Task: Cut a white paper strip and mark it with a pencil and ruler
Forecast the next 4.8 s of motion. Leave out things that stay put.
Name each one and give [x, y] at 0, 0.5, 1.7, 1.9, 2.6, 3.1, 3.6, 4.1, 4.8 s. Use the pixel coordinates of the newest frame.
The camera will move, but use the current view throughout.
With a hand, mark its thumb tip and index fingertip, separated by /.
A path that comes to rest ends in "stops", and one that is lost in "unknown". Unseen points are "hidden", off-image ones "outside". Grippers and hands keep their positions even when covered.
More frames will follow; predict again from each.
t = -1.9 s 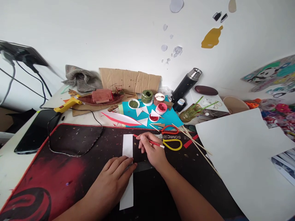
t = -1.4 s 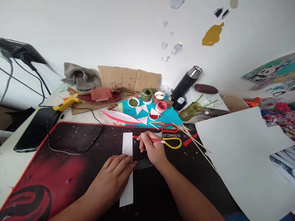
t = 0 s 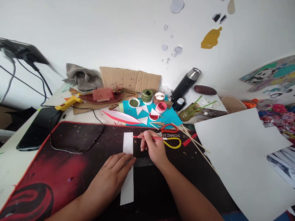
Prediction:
red pencil: [150, 138] [151, 138] [138, 158] [138, 151] [144, 148] stops
white paper strip: [128, 168] [125, 175] [116, 182] stops
clear plastic ruler: [139, 162] [137, 167] [127, 157] [129, 153] [136, 146] stops
left hand: [122, 168]/[135, 159] [124, 176]/[134, 165] [115, 183]/[128, 178] [116, 182]/[129, 177] [119, 167]/[126, 157] [120, 166]/[127, 152] stops
right hand: [145, 130]/[138, 138] [147, 129]/[139, 139] [127, 163]/[126, 153] [130, 154]/[128, 147] [137, 148]/[134, 143] stops

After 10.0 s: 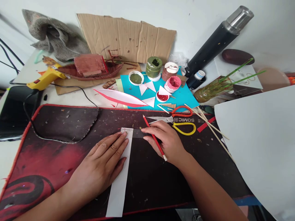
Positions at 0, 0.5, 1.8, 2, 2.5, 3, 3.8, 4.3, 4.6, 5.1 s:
right hand: [145, 135]/[141, 131] [144, 135]/[141, 131] [142, 136]/[137, 132] [142, 136]/[138, 132] [142, 136]/[137, 132] [142, 136]/[137, 132] [142, 136]/[138, 132] [142, 137]/[138, 132] [144, 135]/[139, 132] [143, 127]/[137, 133]

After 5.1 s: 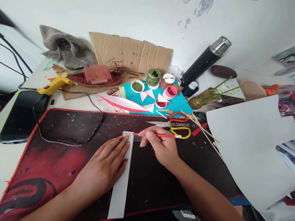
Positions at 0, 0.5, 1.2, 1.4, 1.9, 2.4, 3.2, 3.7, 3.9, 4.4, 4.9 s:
red pencil: [156, 135] [149, 130] stops
right hand: [145, 130]/[139, 136] [142, 123]/[138, 134] [139, 124]/[137, 134] stops

